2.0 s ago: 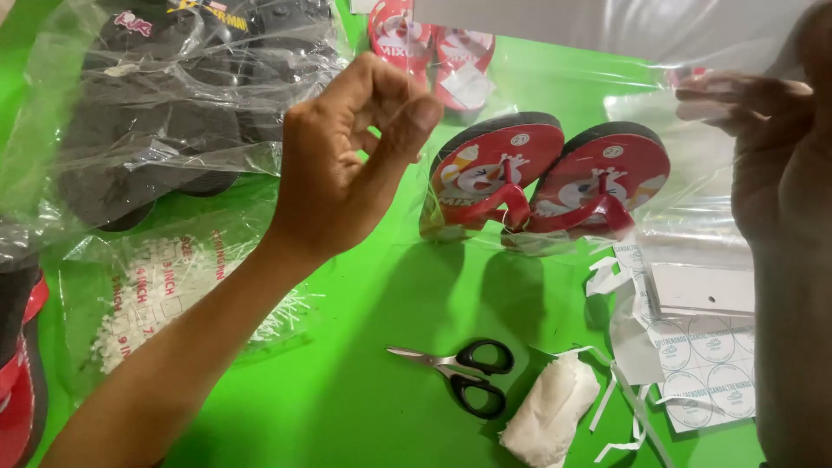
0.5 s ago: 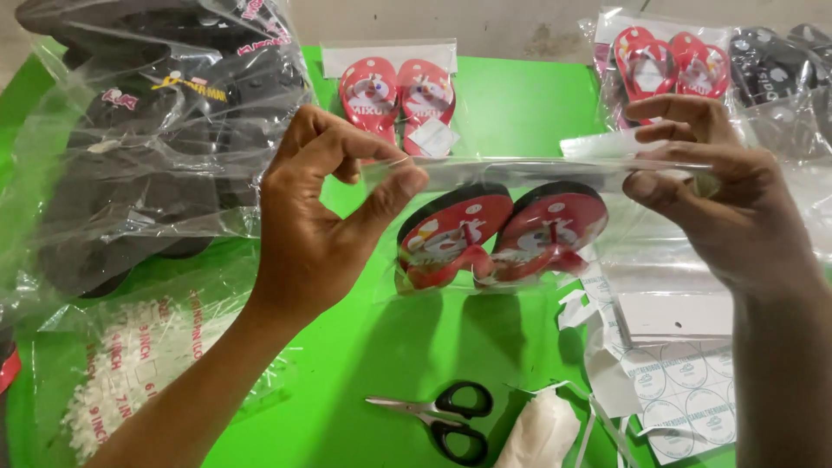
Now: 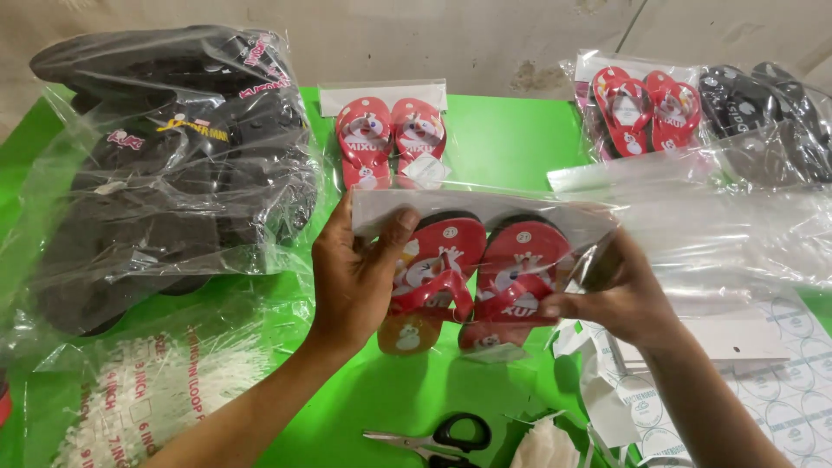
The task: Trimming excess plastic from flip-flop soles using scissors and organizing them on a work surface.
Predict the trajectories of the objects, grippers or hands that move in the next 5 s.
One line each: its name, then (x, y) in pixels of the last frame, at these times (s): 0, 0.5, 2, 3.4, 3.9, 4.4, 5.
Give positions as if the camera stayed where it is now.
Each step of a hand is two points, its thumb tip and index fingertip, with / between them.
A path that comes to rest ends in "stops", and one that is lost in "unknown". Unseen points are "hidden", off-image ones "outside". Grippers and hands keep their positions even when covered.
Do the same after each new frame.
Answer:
bagged pair of red flip-flops: (474, 276) (493, 244) (500, 155) stops
red flip-flop with black sole: hidden hidden outside outside (399, 312) (408, 306) (462, 256)
red flip-flop with black sole: hidden hidden outside hidden (378, 231) (368, 274) (375, 291)
left hand: (407, 221)/(401, 212) (399, 179)/(384, 172) (333, 418)/(327, 409) outside (395, 306)/(372, 276) (335, 268)/(357, 286) (326, 283)/(354, 284)
right hand: (556, 309)/(566, 244) (542, 236)/(564, 205) (470, 293)/(451, 247) (444, 374)/(419, 339) (470, 364)/(462, 251) (443, 369)/(446, 264) (487, 312)/(500, 241)

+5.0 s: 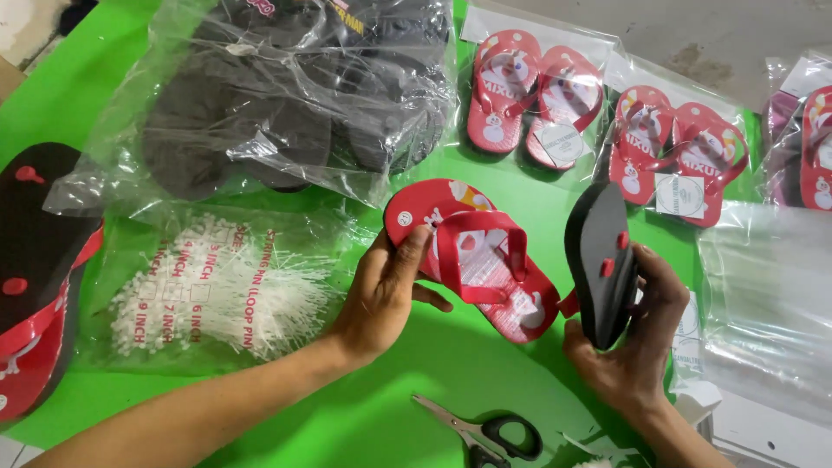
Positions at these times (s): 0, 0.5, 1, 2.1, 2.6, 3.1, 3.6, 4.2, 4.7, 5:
red flip-flop with black sole: (602, 264) (567, 269) (511, 271) (489, 248) (491, 250) (489, 249) (489, 249) (498, 256) (502, 254) (492, 269)
red flip-flop with black sole: (471, 260) (524, 265) stops
black-handled scissors: (481, 436) (481, 436) (481, 436) (703, 415) (682, 404) outside outside outside (714, 421) (700, 381)
crumpled white paper scrap: (695, 403) (695, 403) (695, 403) (695, 403) (667, 403) outside (750, 398) stops
thin white paper strips: hidden hidden hidden outside outside outside outside outside (781, 442) (781, 442)
left hand: (428, 235)/(450, 244) (480, 292)/(449, 219) (473, 289)/(466, 298) (447, 261)/(444, 261) (449, 263)/(446, 263) (448, 263)/(445, 263) (447, 264)/(446, 261) (452, 267)/(452, 267) (454, 268)/(458, 269) (450, 259)/(448, 270)
right hand: (579, 327)/(638, 258) (525, 335)/(618, 261) (571, 365)/(631, 276) (703, 446)/(724, 408) (667, 434)/(688, 375) outside outside/(749, 430) outside/(714, 437) (793, 462)/(792, 380) (760, 465)/(689, 339)

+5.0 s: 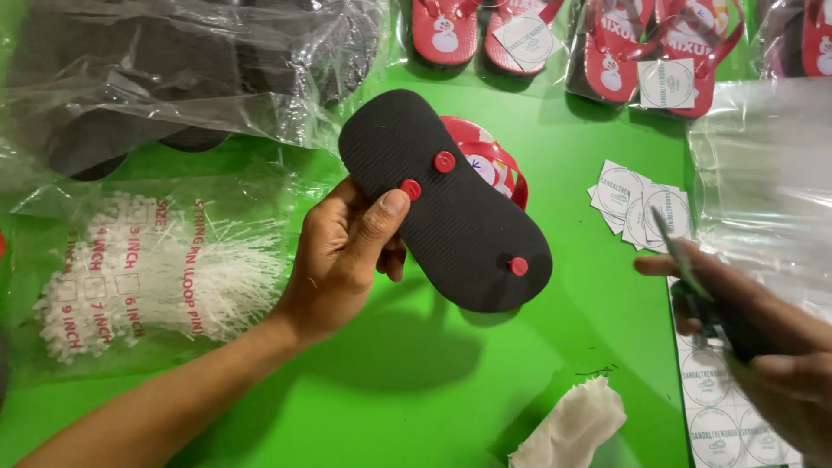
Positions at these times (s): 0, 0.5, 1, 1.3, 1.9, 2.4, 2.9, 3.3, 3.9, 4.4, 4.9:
red flip-flop with black sole: (445, 203) (455, 246) (444, 266) (457, 264) (453, 284) (455, 288) (460, 294) (461, 292) (459, 268) (488, 274) (474, 274)
black-handled scissors: (695, 289) (580, 275) (559, 325) (552, 336) (535, 345) (550, 346) (553, 353) (546, 351) (604, 303) (603, 276) (578, 302)
left hand: (401, 199)/(405, 212) (420, 213)/(442, 222) (418, 218)/(453, 210) (417, 232)/(413, 225) (466, 272)/(467, 271) (469, 282)/(474, 282) (476, 292)/(474, 299) (476, 291)/(459, 312) (458, 293)/(463, 258) (499, 330)/(508, 316) (467, 409)/(509, 272)
right hand: (761, 367)/(683, 246) (578, 299)/(571, 248) (541, 361)/(556, 299) (543, 384)/(535, 322) (529, 390)/(532, 327) (569, 387)/(535, 350) (553, 397)/(537, 346) (538, 397)/(533, 339) (584, 359)/(592, 291) (575, 314)/(587, 249) (572, 348)/(569, 280)

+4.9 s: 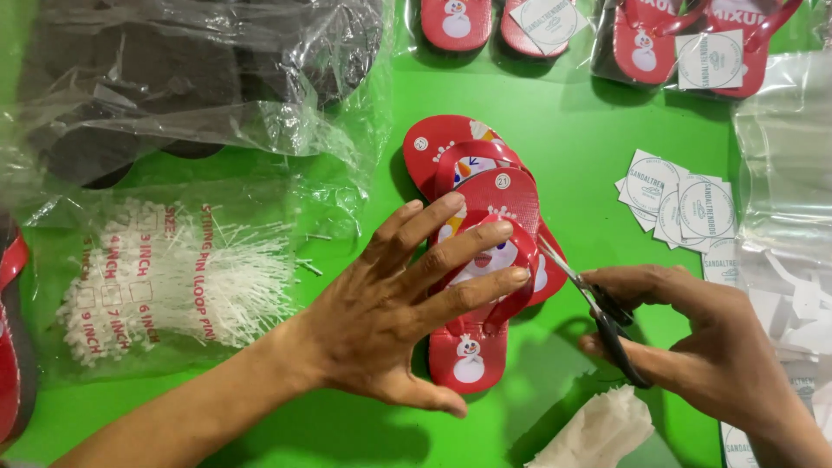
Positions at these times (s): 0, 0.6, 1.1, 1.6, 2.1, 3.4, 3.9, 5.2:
red flip-flop with black sole: (481, 279) (482, 275) (485, 273) (466, 280) (450, 276) (445, 297) (446, 300) (459, 309)
black-handled scissors: (598, 306) (536, 369) (517, 381) (548, 368) (568, 341) (573, 355) (574, 353) (581, 341)
left hand: (473, 422)/(518, 279) (481, 402)/(505, 276) (478, 402)/(507, 275) (451, 284)/(430, 301) (435, 313)/(478, 294) (502, 297)/(482, 284) (507, 292)/(477, 287) (432, 369)/(457, 305)
right hand: (591, 354)/(588, 281) (561, 406)/(537, 348) (526, 410)/(521, 367) (571, 393)/(546, 349) (587, 384)/(569, 321) (603, 390)/(581, 328) (601, 389)/(582, 339) (607, 381)/(589, 321)

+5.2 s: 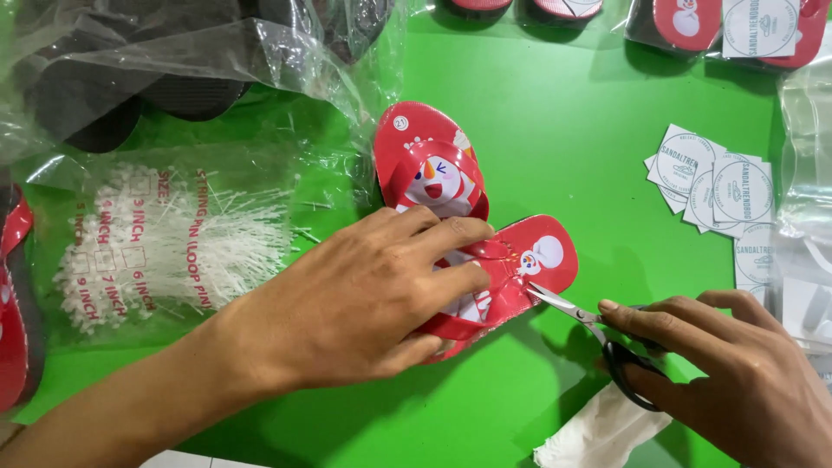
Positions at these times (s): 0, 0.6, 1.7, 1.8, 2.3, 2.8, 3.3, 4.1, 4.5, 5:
red flip-flop with black sole: (474, 289) (557, 290) (568, 339) (569, 340) (591, 286) (597, 260) (593, 263) (580, 268) stops
black-handled scissors: (598, 328) (631, 290) (678, 260) (689, 256) (706, 257) (659, 275) (630, 288) (618, 280) (630, 280) (636, 277)
left hand: (444, 350)/(473, 284) (572, 388)/(534, 273) (529, 337)/(613, 292) (511, 365)/(612, 289) (538, 285)/(596, 217) (566, 302)/(575, 194) (557, 285)/(582, 190) (552, 212)/(572, 198) stops
right hand: (624, 369)/(608, 307) (642, 332)/(640, 270) (679, 303)/(690, 247) (694, 298)/(700, 242) (700, 296)/(721, 233) (661, 317)/(677, 246) (635, 332)/(653, 253) (626, 328)/(648, 250) (646, 324)/(651, 254) (652, 319)/(653, 253)

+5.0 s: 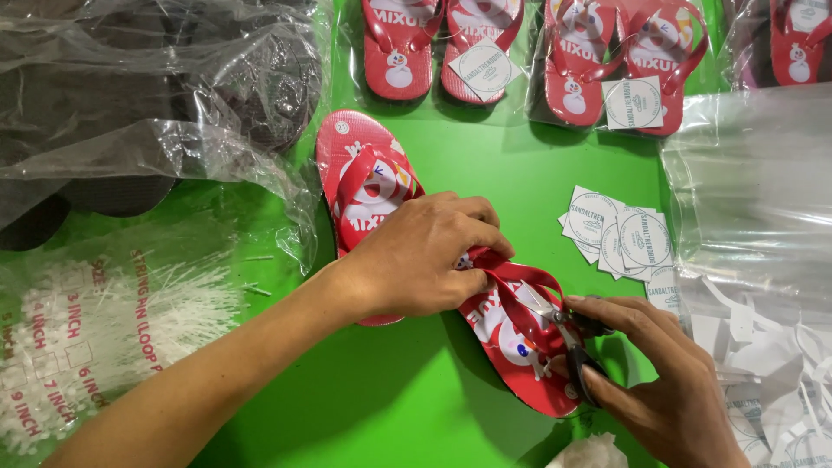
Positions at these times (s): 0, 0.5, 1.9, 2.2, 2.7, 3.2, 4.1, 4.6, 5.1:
red flip-flop with black sole: (517, 325) (515, 327) (504, 316) (506, 315) (503, 315) (500, 316) (496, 327) (496, 307) (513, 296)
black-handled scissors: (566, 328) (569, 328) (588, 315) (585, 317) (581, 319) (583, 319) (601, 383) (591, 359) (673, 322)
left hand: (482, 272)/(503, 259) (478, 269)/(502, 261) (543, 402)/(562, 313) (536, 375)/(555, 312) (519, 354)/(554, 320) (538, 376)/(560, 348) (508, 357)/(530, 327) (525, 361)/(538, 335) (569, 357)/(582, 311)
right hand: (586, 367)/(576, 305) (585, 361)/(580, 307) (585, 351)/(590, 292) (588, 350)/(590, 295) (591, 355)/(589, 299) (592, 351)/(593, 296) (611, 393)/(621, 369) (610, 374)/(611, 342) (671, 346)/(686, 301)

